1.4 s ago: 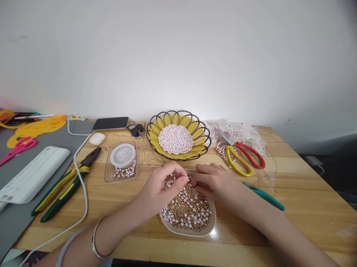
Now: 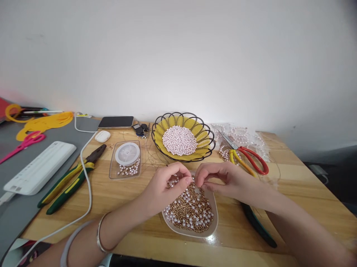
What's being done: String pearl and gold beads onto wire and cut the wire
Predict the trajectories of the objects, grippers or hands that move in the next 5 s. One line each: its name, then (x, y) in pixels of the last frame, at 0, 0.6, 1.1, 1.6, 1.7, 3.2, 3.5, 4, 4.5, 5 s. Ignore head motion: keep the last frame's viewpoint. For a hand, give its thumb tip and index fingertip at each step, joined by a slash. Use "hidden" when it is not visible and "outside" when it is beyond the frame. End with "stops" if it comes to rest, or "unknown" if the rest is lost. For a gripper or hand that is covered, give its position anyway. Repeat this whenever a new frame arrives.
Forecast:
thin beading wire with beads: (194, 180) (195, 177) (192, 174) (192, 174) (191, 174) (191, 177) (191, 177) (191, 176) (191, 175) (189, 172)
left hand: (192, 178)/(191, 185) (192, 178)/(187, 184) (192, 176)/(186, 183) (190, 176)/(184, 182) (190, 177)/(184, 183) (190, 179)/(184, 185) (191, 179)/(184, 184) (191, 178)/(185, 184) (191, 176)/(184, 183) (187, 169)/(183, 177)
right hand: (202, 184)/(198, 189) (207, 172)/(210, 176) (199, 164)/(201, 165) (198, 162)/(200, 163) (198, 163)/(200, 164) (198, 166)/(200, 165) (199, 168)/(199, 165) (197, 168)/(199, 166) (198, 174)/(197, 169) (194, 172)/(196, 172)

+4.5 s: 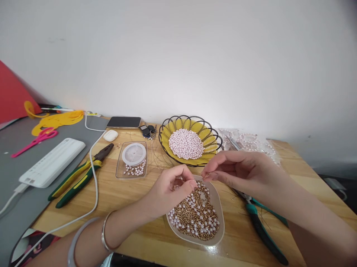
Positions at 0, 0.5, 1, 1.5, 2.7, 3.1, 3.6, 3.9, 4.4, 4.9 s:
thin beading wire with beads: (199, 181) (197, 177) (191, 174) (189, 173) (195, 176) (197, 176) (200, 178) (198, 176) (200, 180) (199, 180)
left hand: (199, 181)/(191, 188) (195, 175)/(190, 182) (190, 167)/(187, 176) (188, 166)/(185, 175) (196, 175)/(191, 180) (196, 174)/(198, 182) (199, 180)/(200, 184) (195, 177)/(195, 174) (199, 183)/(197, 185) (196, 182)/(196, 187)
right hand: (207, 180)/(206, 175) (203, 178)/(205, 178) (193, 187)/(199, 182) (191, 191)/(199, 191) (196, 175)/(198, 176) (199, 172)/(203, 179) (207, 166)/(207, 173) (206, 166)/(206, 173) (205, 168)/(206, 176) (205, 171)/(206, 179)

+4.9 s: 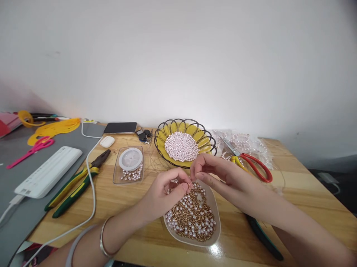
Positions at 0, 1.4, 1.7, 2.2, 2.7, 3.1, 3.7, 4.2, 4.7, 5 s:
thin beading wire with beads: (192, 182) (190, 179) (189, 180) (188, 180) (188, 180) (188, 180) (188, 179) (184, 177) stops
left hand: (190, 184)/(190, 189) (186, 181)/(187, 188) (187, 183)/(186, 191) (184, 182)/(181, 194) (183, 183)/(182, 193) (183, 185)/(182, 194) (183, 183)/(180, 193) (181, 177)/(178, 189) (182, 176)/(181, 187) (182, 177)/(182, 188)
right hand: (197, 173)/(198, 181) (197, 176)/(197, 182) (196, 177)/(197, 182) (194, 176)/(194, 182) (195, 183)/(201, 190) (195, 188)/(205, 195) (194, 188)/(206, 195) (186, 184)/(193, 195) (186, 187)/(202, 202) (187, 189)/(202, 202)

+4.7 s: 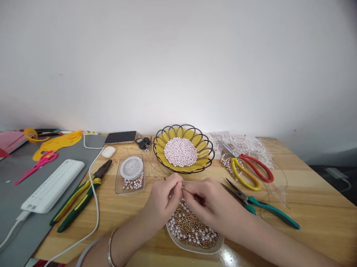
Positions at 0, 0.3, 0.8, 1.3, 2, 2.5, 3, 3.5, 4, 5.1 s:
thin beading wire with beads: (183, 185) (183, 187) (186, 186) (186, 187) (184, 187) (191, 188) (194, 192) (195, 194) stops
left hand: (181, 183)/(181, 194) (181, 184)/(182, 195) (182, 188)/(181, 198) (182, 188)/(182, 199) (181, 182)/(184, 195) (188, 193)/(191, 187) (189, 193)/(191, 196) (191, 196)/(190, 197) (194, 191)/(187, 205) (193, 196)/(193, 205)
right hand: (185, 194)/(201, 209) (186, 196)/(200, 208) (194, 194)/(212, 205) (192, 202)/(208, 211) (187, 197)/(201, 209) (195, 193)/(200, 205) (198, 194)/(215, 215) (198, 196)/(213, 215) (201, 203)/(214, 221) (202, 196)/(203, 215)

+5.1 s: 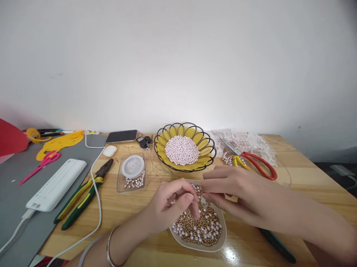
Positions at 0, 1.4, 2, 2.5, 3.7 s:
thin beading wire with beads: (198, 193) (191, 188) (189, 187) stops
left hand: (194, 195)/(195, 203) (190, 192)/(194, 197) (188, 190)/(194, 198) (184, 191)/(191, 199) (184, 190)/(189, 196)
right hand: (204, 194)/(205, 213) (194, 182)/(198, 196) (196, 181)/(198, 195) (197, 182)/(200, 199) (197, 189)/(201, 194)

